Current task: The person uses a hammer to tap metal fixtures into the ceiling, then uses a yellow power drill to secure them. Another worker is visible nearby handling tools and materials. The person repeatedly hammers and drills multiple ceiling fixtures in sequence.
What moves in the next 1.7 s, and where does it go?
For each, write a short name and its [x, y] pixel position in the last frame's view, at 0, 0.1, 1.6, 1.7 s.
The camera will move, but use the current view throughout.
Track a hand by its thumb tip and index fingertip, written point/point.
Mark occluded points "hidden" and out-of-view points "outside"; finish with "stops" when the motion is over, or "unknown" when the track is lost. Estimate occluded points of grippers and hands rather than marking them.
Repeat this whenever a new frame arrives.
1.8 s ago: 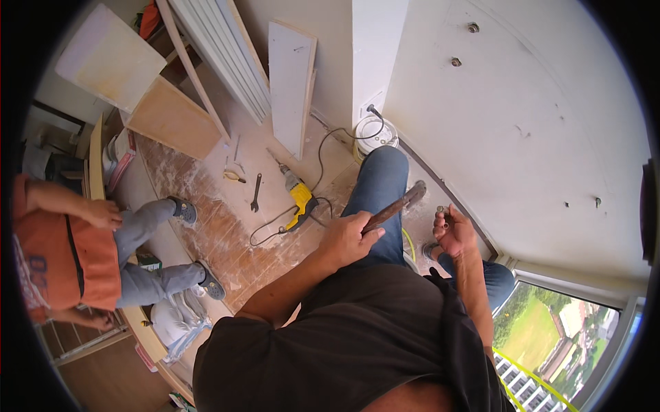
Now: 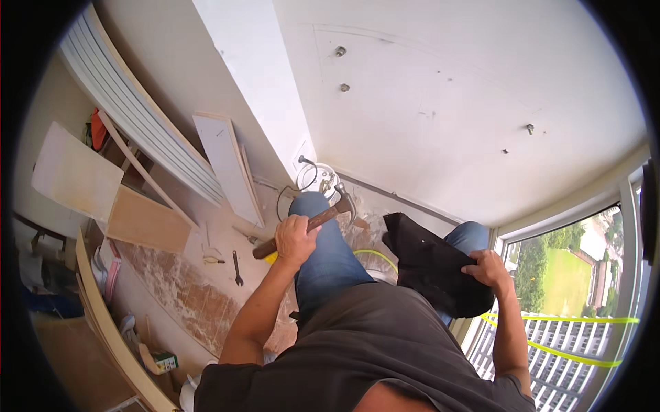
claw hammer with brown handle: [309, 225] [307, 215] [284, 272] [285, 275]
black cloth: [435, 268] [439, 271] [406, 256] [406, 244]
left hand: [322, 226]/[310, 225] [320, 217]/[310, 214] [312, 260]/[299, 258] [314, 262]/[300, 262]
right hand: [461, 274]/[466, 264] [464, 266]/[470, 258] [413, 276]/[425, 269] [411, 278]/[425, 263]

